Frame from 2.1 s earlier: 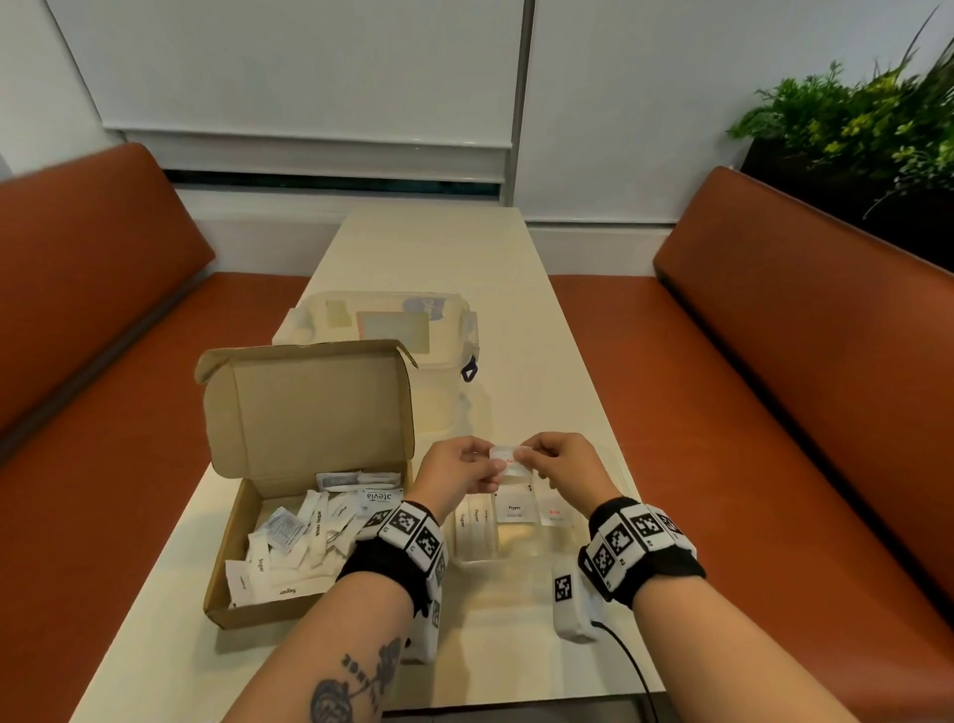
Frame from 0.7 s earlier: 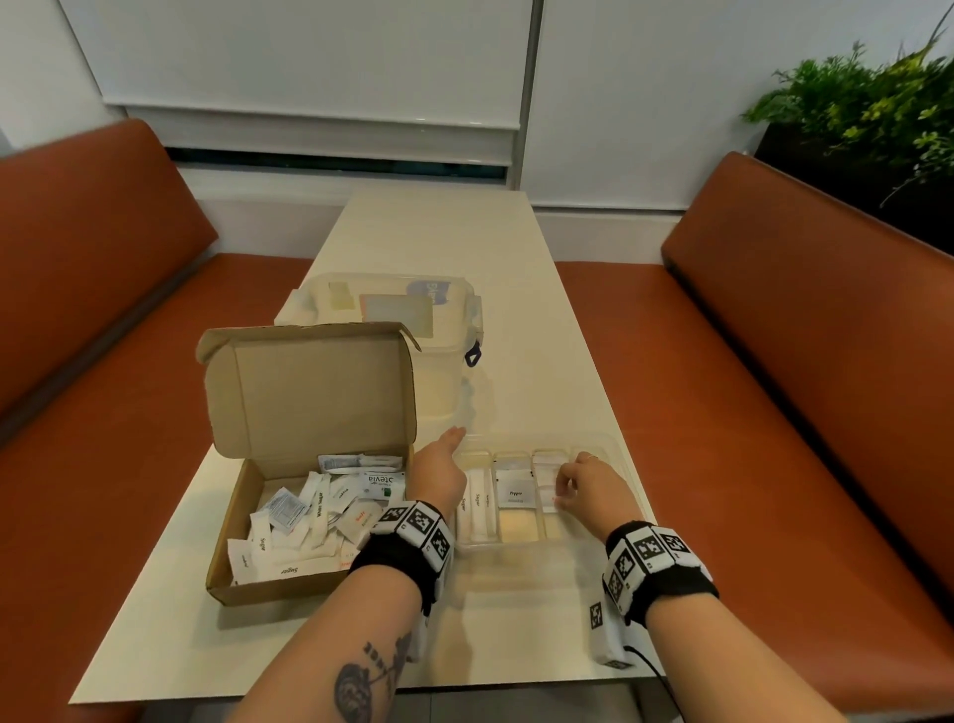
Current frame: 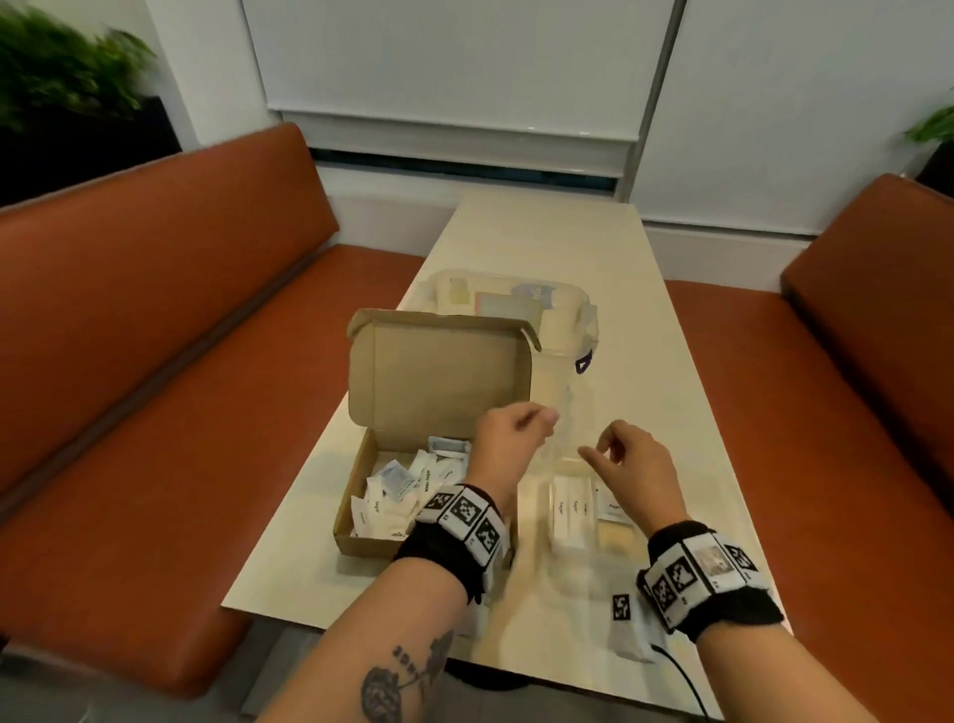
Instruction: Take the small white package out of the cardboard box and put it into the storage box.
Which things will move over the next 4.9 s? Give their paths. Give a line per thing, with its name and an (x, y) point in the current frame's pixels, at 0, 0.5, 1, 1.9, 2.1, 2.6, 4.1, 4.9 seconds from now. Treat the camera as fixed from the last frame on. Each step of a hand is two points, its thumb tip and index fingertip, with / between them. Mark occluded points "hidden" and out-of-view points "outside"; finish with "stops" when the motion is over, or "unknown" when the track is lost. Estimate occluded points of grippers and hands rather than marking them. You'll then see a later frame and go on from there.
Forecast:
white stick packet: hidden hidden hidden hidden hidden hidden (514, 434) (534, 451)
white stick packets: hidden hidden hidden hidden hidden hidden (455, 437) (486, 433)
left hand: (550, 410)/(557, 416) (365, 458)/(359, 438) (363, 460)/(363, 438) (362, 461)/(363, 438) (361, 462)/(362, 438) (360, 461)/(364, 440) (443, 415)/(456, 418) (521, 447)/(515, 450)
right hand: (581, 448)/(600, 456) (411, 532)/(406, 494) (427, 486)/(435, 450) (394, 529)/(404, 509) (392, 532)/(408, 529) (406, 525)/(407, 523) (502, 417)/(487, 416) (548, 420)/(526, 414)

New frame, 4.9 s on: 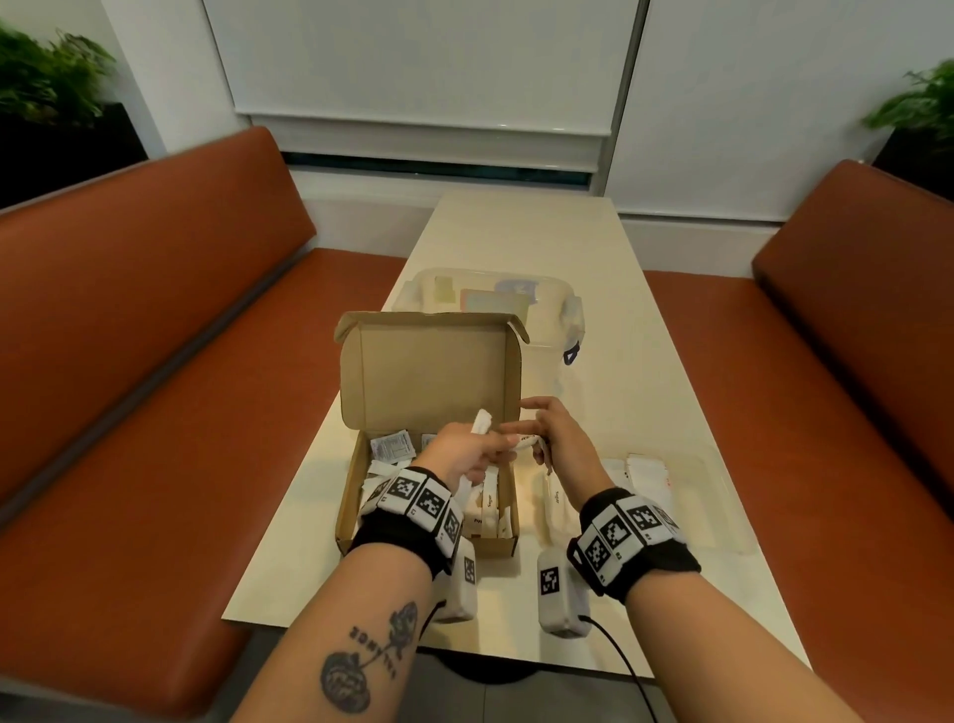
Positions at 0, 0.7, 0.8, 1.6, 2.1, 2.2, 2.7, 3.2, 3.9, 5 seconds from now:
white stick packet: (528, 443) (525, 434) (531, 427) (580, 463) (565, 498) (558, 496) (559, 496) (560, 489) (572, 499) (572, 499)
white stick packet: hidden hidden hidden hidden hidden hidden hidden hidden (538, 454) (564, 422)
white stick packets: (479, 428) (484, 404) (492, 409) (524, 415) (527, 446) (528, 444) (527, 444) (526, 436) (520, 417) (524, 401)
left hand: (514, 439)/(508, 443) (515, 405)/(513, 398) (523, 405)/(522, 409) (550, 422)/(556, 420) (541, 463)/(543, 455) (544, 468)/(544, 455) (543, 470)/(548, 457) (547, 437)/(545, 449) (533, 403)/(554, 408) (541, 398)/(554, 405)
right hand: (539, 412)/(518, 406) (524, 445)/(526, 446) (529, 438)/(531, 440) (561, 442)/(557, 440) (568, 484)/(568, 472) (562, 491)/(564, 474) (557, 513)/(555, 473) (557, 490)/(554, 460) (537, 451)/(540, 428) (575, 438)/(573, 427)

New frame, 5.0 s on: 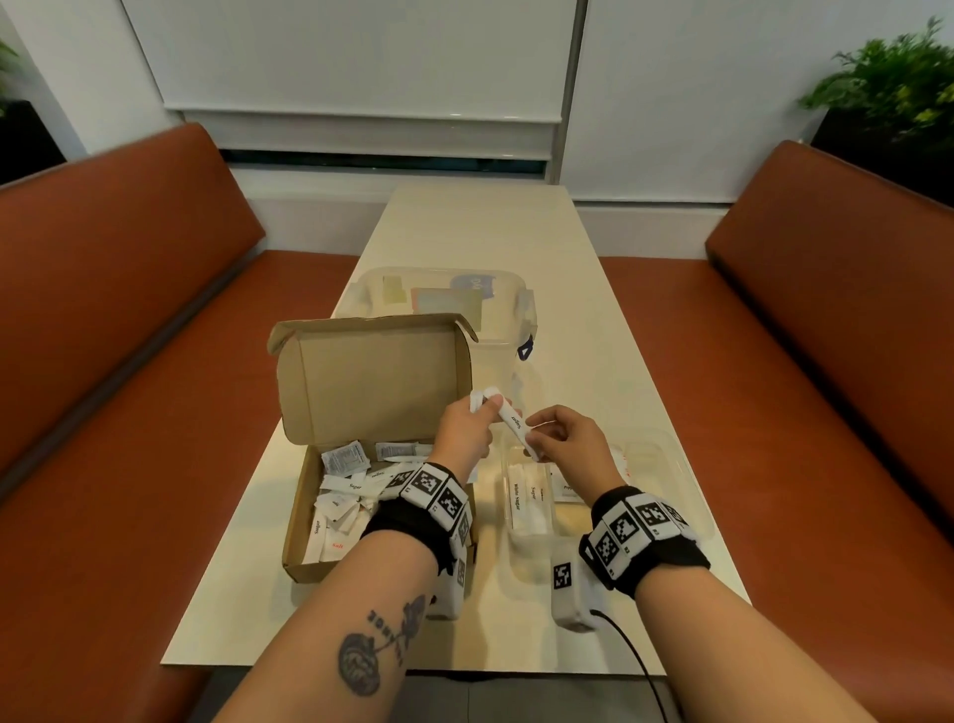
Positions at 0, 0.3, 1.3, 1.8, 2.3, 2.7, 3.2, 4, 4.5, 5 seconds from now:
white stick packet: (516, 423) (526, 416) (536, 480) (535, 481) (531, 498) (535, 500) (535, 500) (535, 500) hidden hidden
white stick packets: (477, 402) (474, 406) (492, 419) (497, 434) (496, 433) (493, 418) (515, 427) (544, 415) (534, 480) (536, 495)
left hand: (494, 398)/(508, 404) (506, 414)/(507, 411) (505, 426)/(507, 412) (500, 450)/(504, 427) (502, 450)/(503, 427) (503, 403)/(502, 436) (495, 375)/(519, 385) (509, 407)/(520, 403) (500, 458)/(515, 431) (497, 461)/(509, 436)
right hand: (532, 437)/(528, 426) (553, 419)/(559, 399) (537, 466)/(543, 459) (540, 482)/(531, 483) (523, 504)/(528, 476) (524, 444)/(531, 449) (516, 430)/(521, 424) (552, 415)/(556, 408) (542, 466)/(540, 449) (539, 497)/(534, 462)

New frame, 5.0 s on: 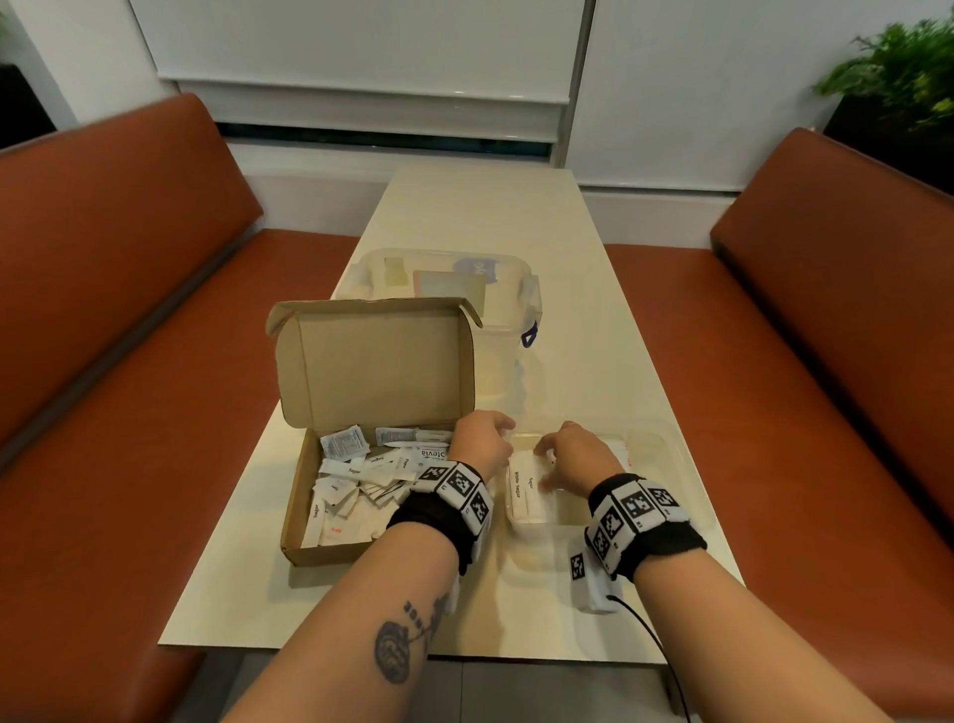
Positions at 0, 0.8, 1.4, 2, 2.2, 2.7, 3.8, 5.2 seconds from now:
bunch of white packets: hidden hidden hidden hidden (387, 455) (385, 450) (420, 423) (403, 417)
left hand: (498, 449)/(510, 423) (501, 451)/(513, 426) (339, 431)/(340, 433) (297, 474)/(312, 429) (303, 474)/(311, 428) (303, 472)/(315, 430) (337, 395)/(339, 414) (413, 410)/(418, 400)
right hand: (540, 486)/(536, 450) (543, 492)/(538, 447) (397, 466)/(396, 478) (389, 483)/(385, 471) (379, 484)/(378, 456) (391, 493)/(370, 446) (415, 413)/(414, 403) (415, 421)/(423, 414)

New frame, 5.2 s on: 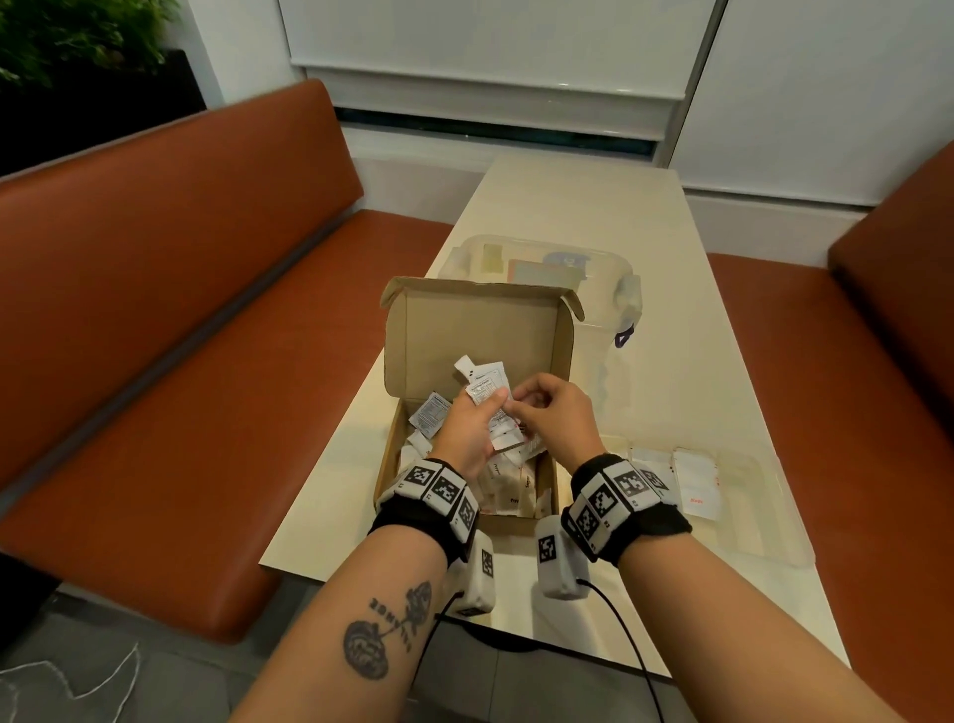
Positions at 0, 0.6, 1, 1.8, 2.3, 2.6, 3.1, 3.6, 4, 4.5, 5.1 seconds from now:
bunch of white packets: (490, 398) (572, 408) (650, 425) (671, 428) (666, 432) (664, 430) (667, 427) (659, 429) (658, 435) (654, 442) (655, 448)
white sachet with green print: hidden hidden hidden (714, 416) (697, 434) (703, 433) (755, 466) (727, 482) (736, 476) hidden hidden
left hand: (501, 393)/(505, 384) (584, 408)/(588, 391) (659, 400)/(665, 406) (684, 417)/(685, 414) (689, 427)/(690, 420) (683, 424)/(682, 420) (684, 418)/(678, 412) (677, 419)/(672, 412) (677, 427)/(673, 420) (671, 436)/(672, 430) (679, 448)/(674, 438)
right hand: (503, 404)/(512, 398) (578, 426)/(594, 409) (656, 435)/(674, 424) (711, 427)/(720, 430) (695, 424)/(695, 409) (704, 431)/(705, 417) (764, 462)/(743, 460) (744, 486)/(726, 474) (743, 488)/(724, 476) (737, 492)/(724, 491) (719, 453)/(712, 437)

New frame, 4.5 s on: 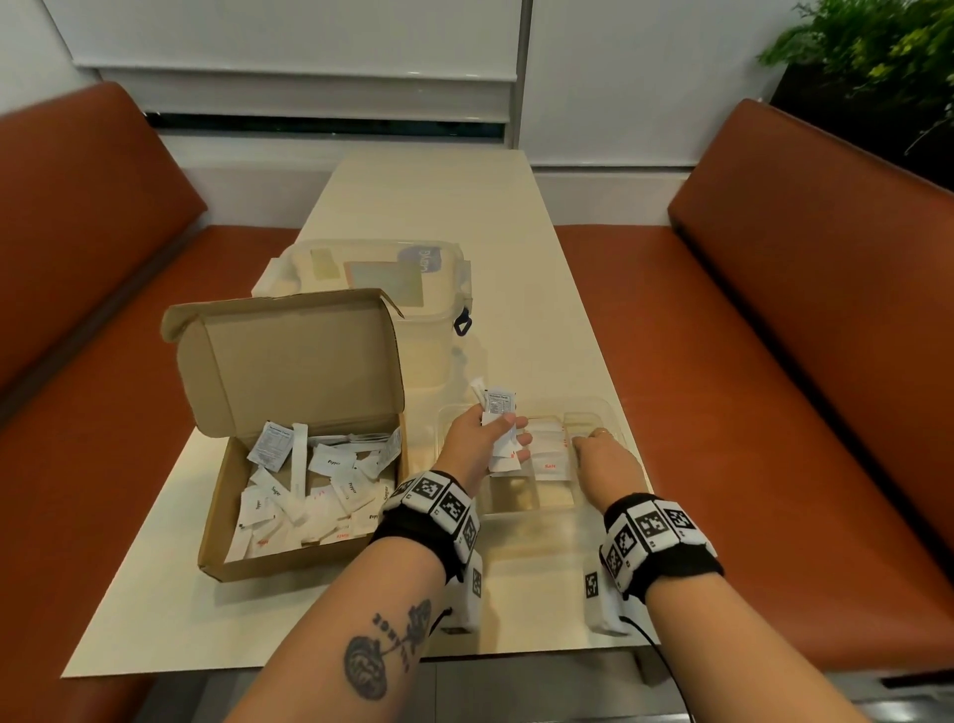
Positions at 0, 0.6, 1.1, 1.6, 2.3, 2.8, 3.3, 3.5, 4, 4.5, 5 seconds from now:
bunch of white packets: (499, 423) (501, 430) (496, 430) (497, 428) (504, 421) (504, 422) (516, 424) (511, 429) (491, 421) (467, 406) (465, 408)
white sachet with green print: hidden hidden (524, 423) (540, 412) (563, 405) (586, 446) (584, 456) stops
small white pepper packet: hidden hidden hidden hidden hidden hidden (546, 419) (543, 420) (532, 413) (505, 453) (503, 459)
left hand: (514, 415)/(513, 409) (521, 425)/(519, 415) (517, 411)/(524, 414) (510, 414)/(515, 412) (508, 420)/(510, 413) (508, 420)/(509, 413) (532, 420)/(537, 408) (523, 415)/(531, 410) (506, 413)/(504, 402) (471, 399)/(467, 394) (472, 403)/(466, 393)
right hand: (586, 452)/(578, 453) (561, 420)/(556, 406) (529, 403)/(530, 407) (559, 394)/(551, 402) (585, 377)/(569, 401) (602, 433)/(595, 428) (557, 414)/(565, 399) (553, 414)/(555, 402) (530, 405)/(533, 400) (519, 442)/(517, 438) (511, 452)/(507, 453)

